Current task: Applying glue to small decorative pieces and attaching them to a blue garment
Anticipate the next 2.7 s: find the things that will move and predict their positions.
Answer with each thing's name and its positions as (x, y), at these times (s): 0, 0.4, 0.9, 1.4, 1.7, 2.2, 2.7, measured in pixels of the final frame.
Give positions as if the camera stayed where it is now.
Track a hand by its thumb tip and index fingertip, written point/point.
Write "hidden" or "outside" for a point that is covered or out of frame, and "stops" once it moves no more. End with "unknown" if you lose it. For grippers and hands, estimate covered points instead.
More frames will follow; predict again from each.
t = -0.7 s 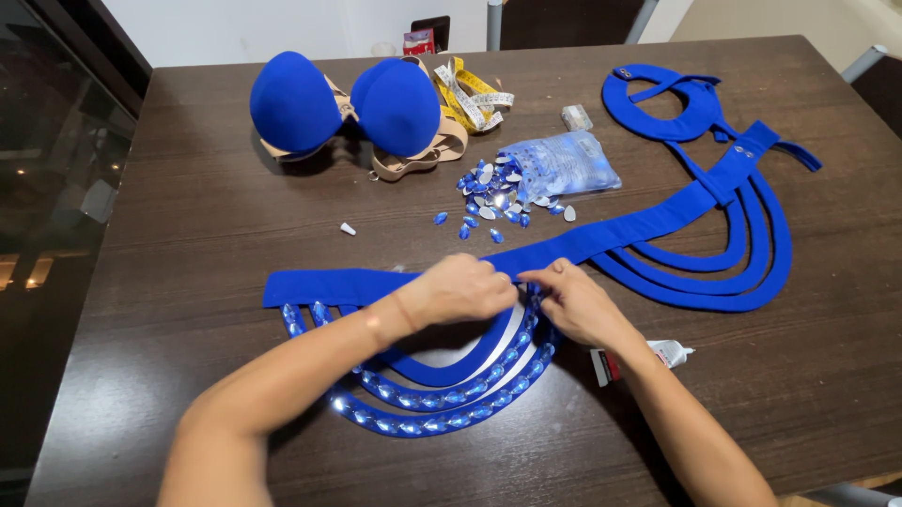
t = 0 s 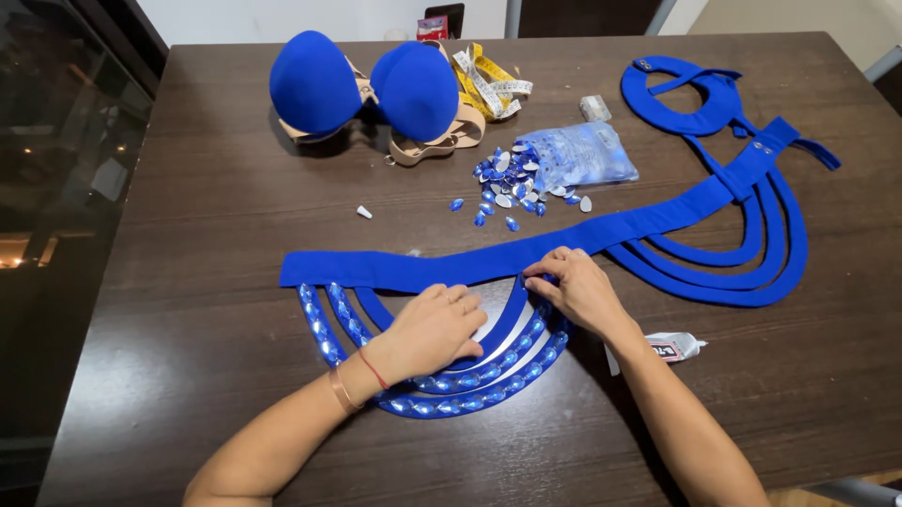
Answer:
glue tube: (657, 351) (657, 351) (657, 351) (657, 351) (645, 350) (646, 342) (762, 277)
left hand: (483, 354)/(478, 320) (489, 357)/(482, 334) (491, 360)/(480, 345) (487, 356)/(478, 340) (486, 269)/(452, 257) (453, 193)/(462, 191) (478, 174)/(488, 176)
right hand: (529, 284)/(526, 276) (549, 269)/(546, 261) (528, 282)/(530, 279) (582, 256)/(577, 250) (662, 377)/(634, 324) (671, 337)/(649, 332) (708, 274)/(693, 272)

